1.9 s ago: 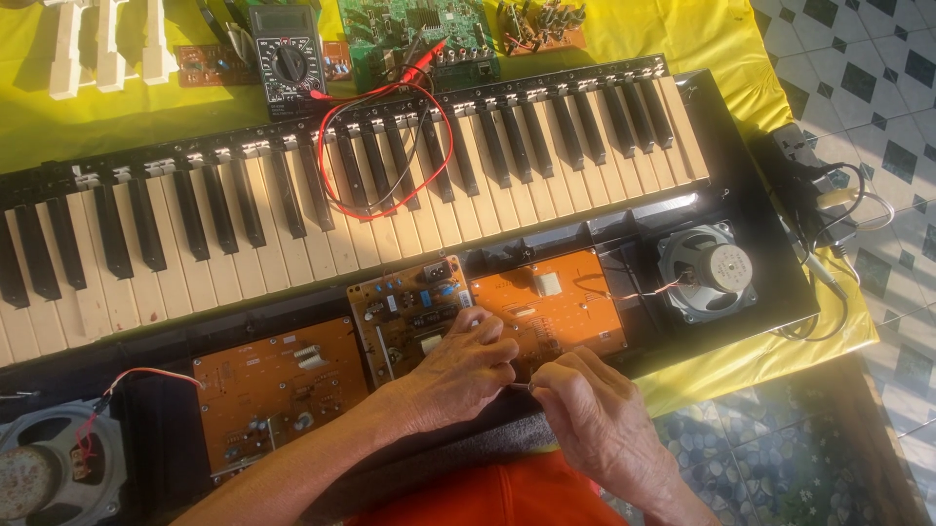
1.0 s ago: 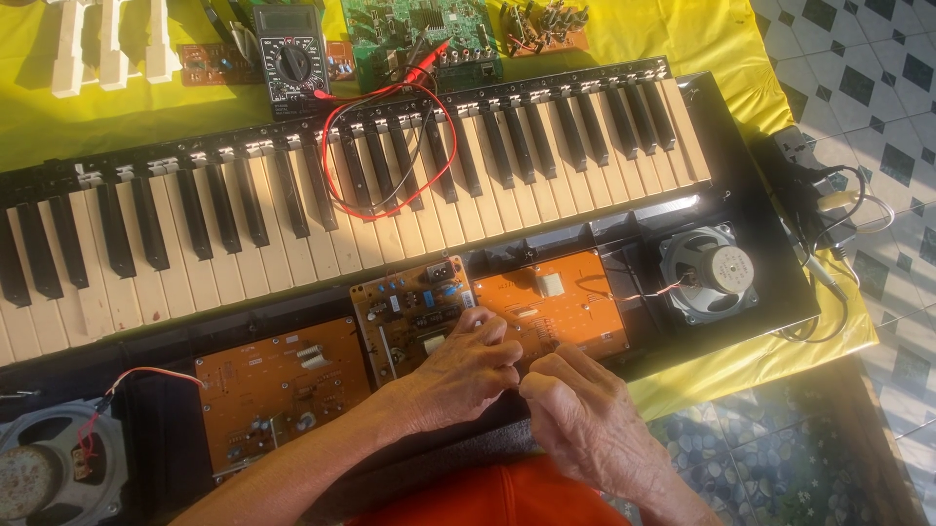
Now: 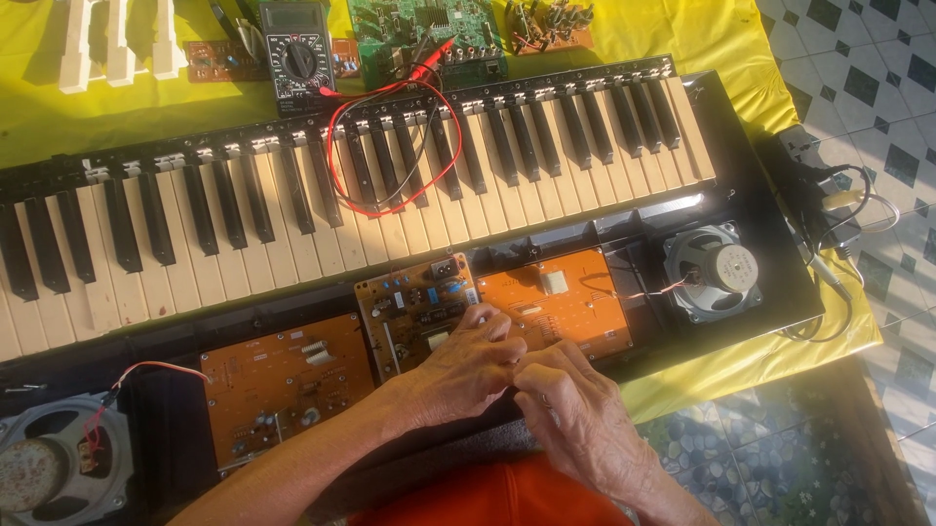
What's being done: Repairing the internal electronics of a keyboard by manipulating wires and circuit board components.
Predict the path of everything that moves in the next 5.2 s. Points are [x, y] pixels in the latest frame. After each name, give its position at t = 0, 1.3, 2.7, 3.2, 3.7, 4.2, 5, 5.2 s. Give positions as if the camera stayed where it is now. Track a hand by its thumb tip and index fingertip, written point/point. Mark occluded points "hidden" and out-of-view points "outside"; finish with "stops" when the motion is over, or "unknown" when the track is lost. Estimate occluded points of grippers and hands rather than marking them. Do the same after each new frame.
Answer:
slim metal screwdriver: hidden [530, 387] [529, 389] [529, 388] [528, 376] [548, 384] [585, 368] [583, 362]
right hand: [523, 387]/[521, 384] [546, 401]/[545, 393] [549, 397]/[541, 402] [558, 398]/[540, 411] [559, 380]/[537, 390] [575, 387]/[563, 386] [602, 369]/[607, 360] [598, 364]/[602, 356]

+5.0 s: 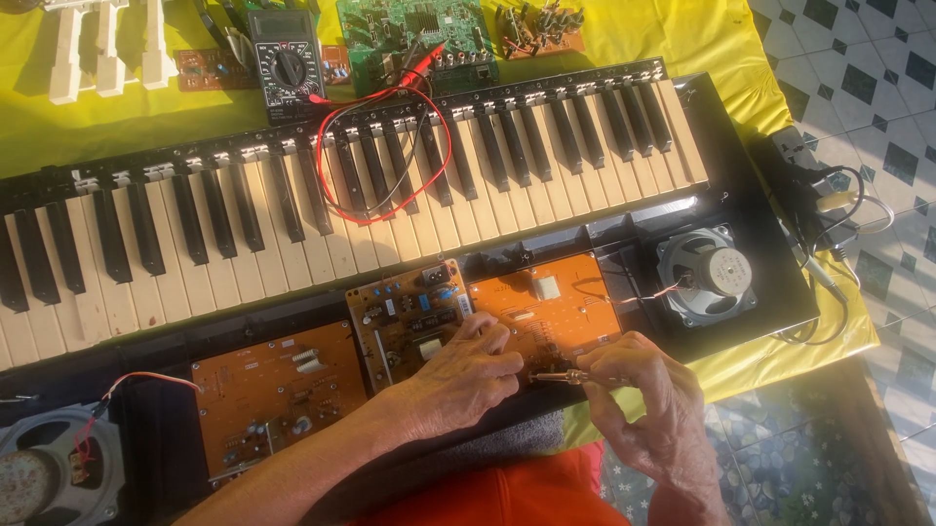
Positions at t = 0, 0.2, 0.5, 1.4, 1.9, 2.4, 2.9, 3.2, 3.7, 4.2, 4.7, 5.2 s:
slim metal screwdriver: [576, 377] [574, 371] [592, 377] [610, 361] [638, 358] [642, 358] [637, 357] [639, 359] [638, 360] [643, 360] [677, 362] [623, 344]
left hand: [504, 382]/[492, 393] [514, 383]/[496, 390] [517, 380]/[497, 387] [503, 376]/[489, 390] [503, 375]/[487, 387] [510, 375]/[496, 384] [506, 373]/[492, 384] [505, 370]/[489, 386] [510, 370]/[497, 383] [510, 275]/[493, 278] [483, 228]/[483, 244] [494, 241]/[484, 257]
right hand: [594, 378]/[598, 369] [589, 373]/[593, 365] [602, 375]/[608, 364] [624, 361]/[628, 354] [651, 357]/[662, 348] [655, 357]/[668, 347] [648, 357]/[661, 347] [648, 358]/[663, 348] [647, 359]/[662, 349] [649, 359]/[670, 350] [700, 366]/[743, 382] [633, 347]/[646, 337]

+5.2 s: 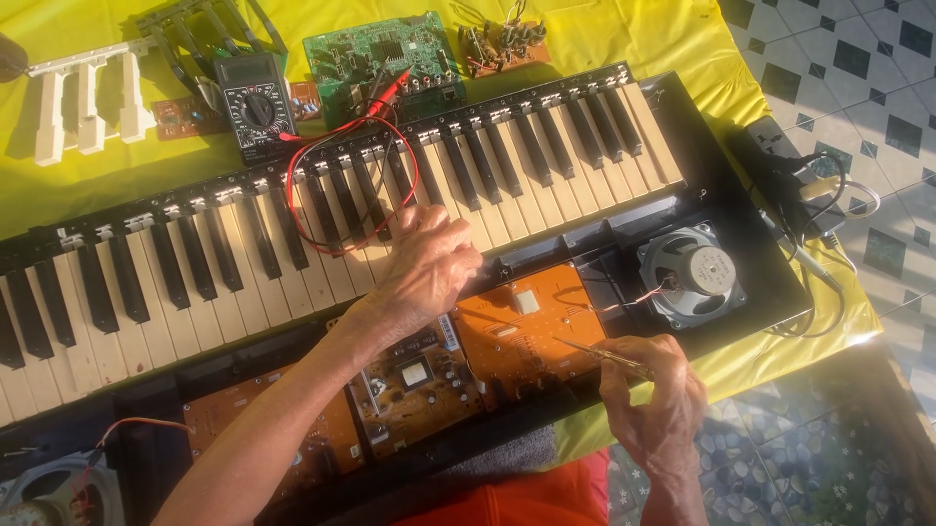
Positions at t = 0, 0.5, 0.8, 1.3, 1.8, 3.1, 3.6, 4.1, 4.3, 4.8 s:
slim metal screwdriver: [603, 355] [564, 328] [513, 295] [540, 278] [659, 313] [588, 340] [540, 339] [499, 322] stops
left hand: [470, 260]/[462, 276] [471, 261]/[463, 270] [434, 260]/[455, 265] [477, 272]/[458, 288] [493, 264]/[500, 263] [452, 300]/[465, 303] [465, 290]/[472, 297] [443, 296]/[448, 308] [441, 298]/[446, 309] [449, 302]/[449, 309]
right hand: [613, 357]/[623, 347] [576, 334]/[592, 326] [518, 295]/[523, 283] [549, 282]/[556, 269] [682, 316]/[716, 316] [592, 342]/[618, 337] [538, 345]/[556, 338] [502, 329]/[510, 320] stops

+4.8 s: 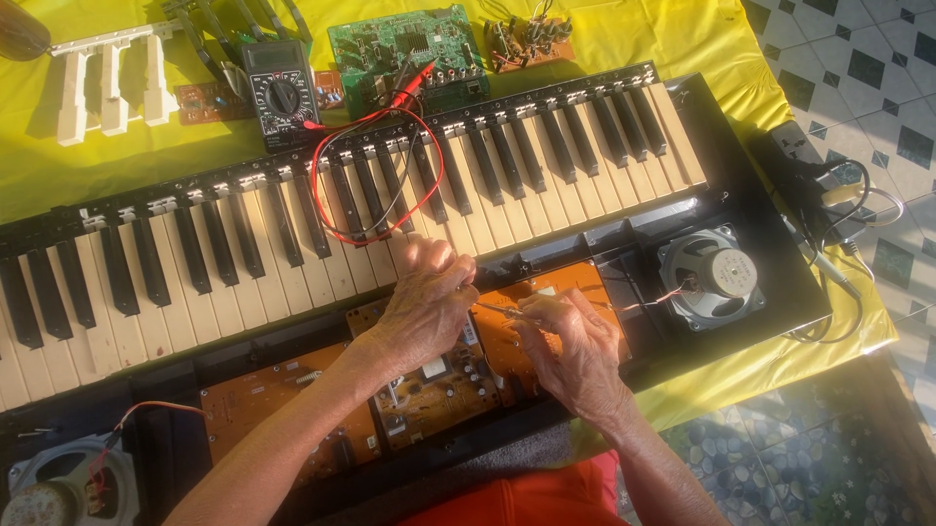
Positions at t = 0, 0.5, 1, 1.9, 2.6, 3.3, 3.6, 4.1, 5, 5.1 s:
slim metal screwdriver: [516, 314] [522, 321] [553, 363] [552, 360] [546, 353] [524, 344] [604, 362] [643, 383] [617, 360] [609, 362]
left hand: [464, 298]/[464, 305] [465, 309]/[465, 316] [487, 365]/[503, 348] [487, 367]/[504, 347] [485, 368]/[502, 345] [486, 370]/[502, 344] [485, 364]/[499, 346] [524, 400]/[537, 397] [515, 404]/[540, 397] [516, 403]/[542, 397]
right hand: [518, 320]/[524, 313] [528, 328]/[534, 321] [557, 368]/[566, 359] [559, 367]/[565, 360] [547, 354]/[557, 346] [521, 352]/[535, 335] [594, 359]/[622, 344] [636, 374]/[664, 371] [612, 356]/[625, 352] [602, 361]/[620, 349]

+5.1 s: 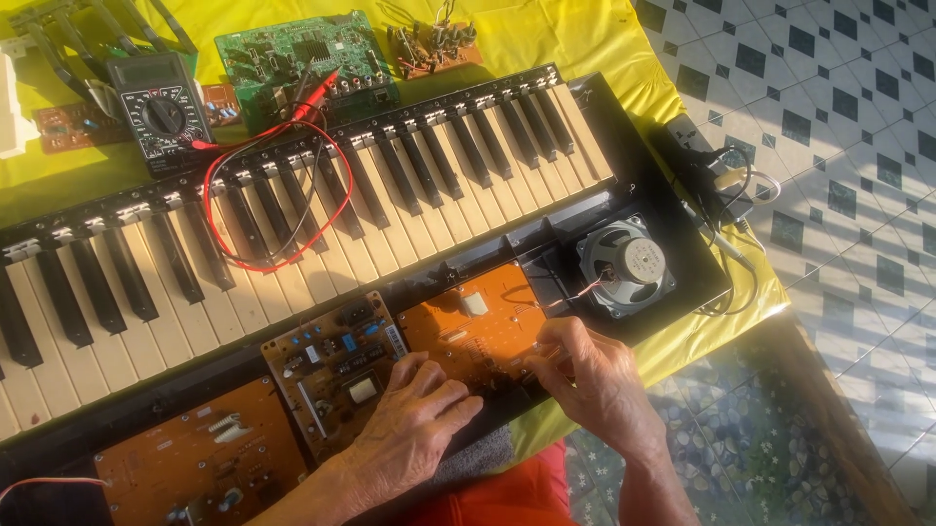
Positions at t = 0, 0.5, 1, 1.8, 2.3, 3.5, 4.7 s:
slim metal screwdriver: [537, 358] [545, 355] [548, 353] [540, 376] [536, 381] [549, 379] [551, 374]
left hand: [454, 411]/[478, 401] [453, 409]/[477, 400] [459, 411]/[478, 398] [455, 408]/[476, 399] [454, 408]/[476, 400] [456, 408]/[477, 399] [542, 369]/[529, 387]
right hand: [531, 358]/[546, 344] [542, 346]/[559, 343] [544, 348]/[563, 340] [575, 382]/[567, 390] [608, 403]/[580, 423] [601, 362]/[590, 378] [587, 378]/[574, 376]

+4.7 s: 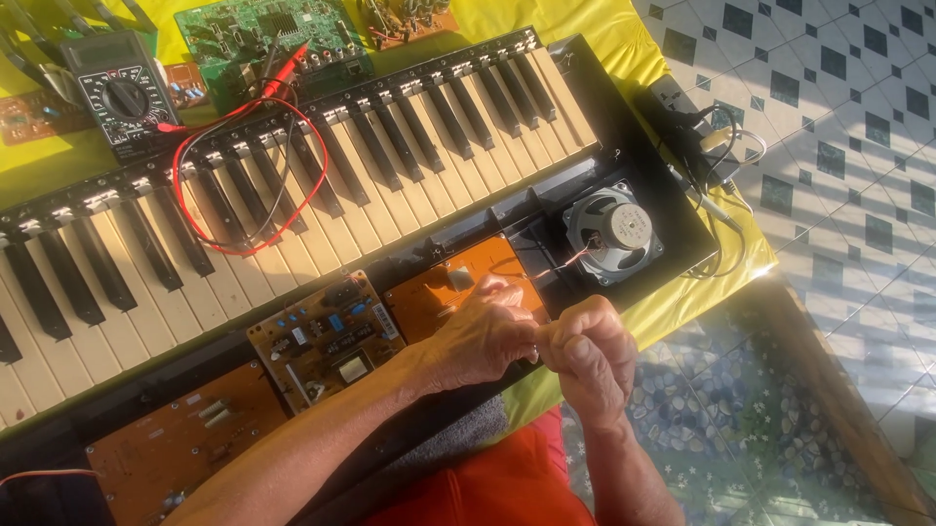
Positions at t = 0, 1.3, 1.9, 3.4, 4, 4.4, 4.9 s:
slim metal screwdriver: [538, 343] hidden [537, 339] [577, 325] [572, 320] [566, 321] [576, 320]
left hand: [532, 341]/[520, 360] [542, 338]/[557, 326] [544, 346]/[523, 347] [526, 339]/[527, 339] [523, 339]/[528, 337] [527, 333]/[539, 328] [571, 322]/[584, 310]
right hand: [574, 345]/[561, 344] [600, 304]/[566, 335] [585, 301]/[557, 334] [647, 290]/[612, 320] [636, 285]/[604, 315] [631, 286]/[598, 314] [623, 272]/[599, 299]

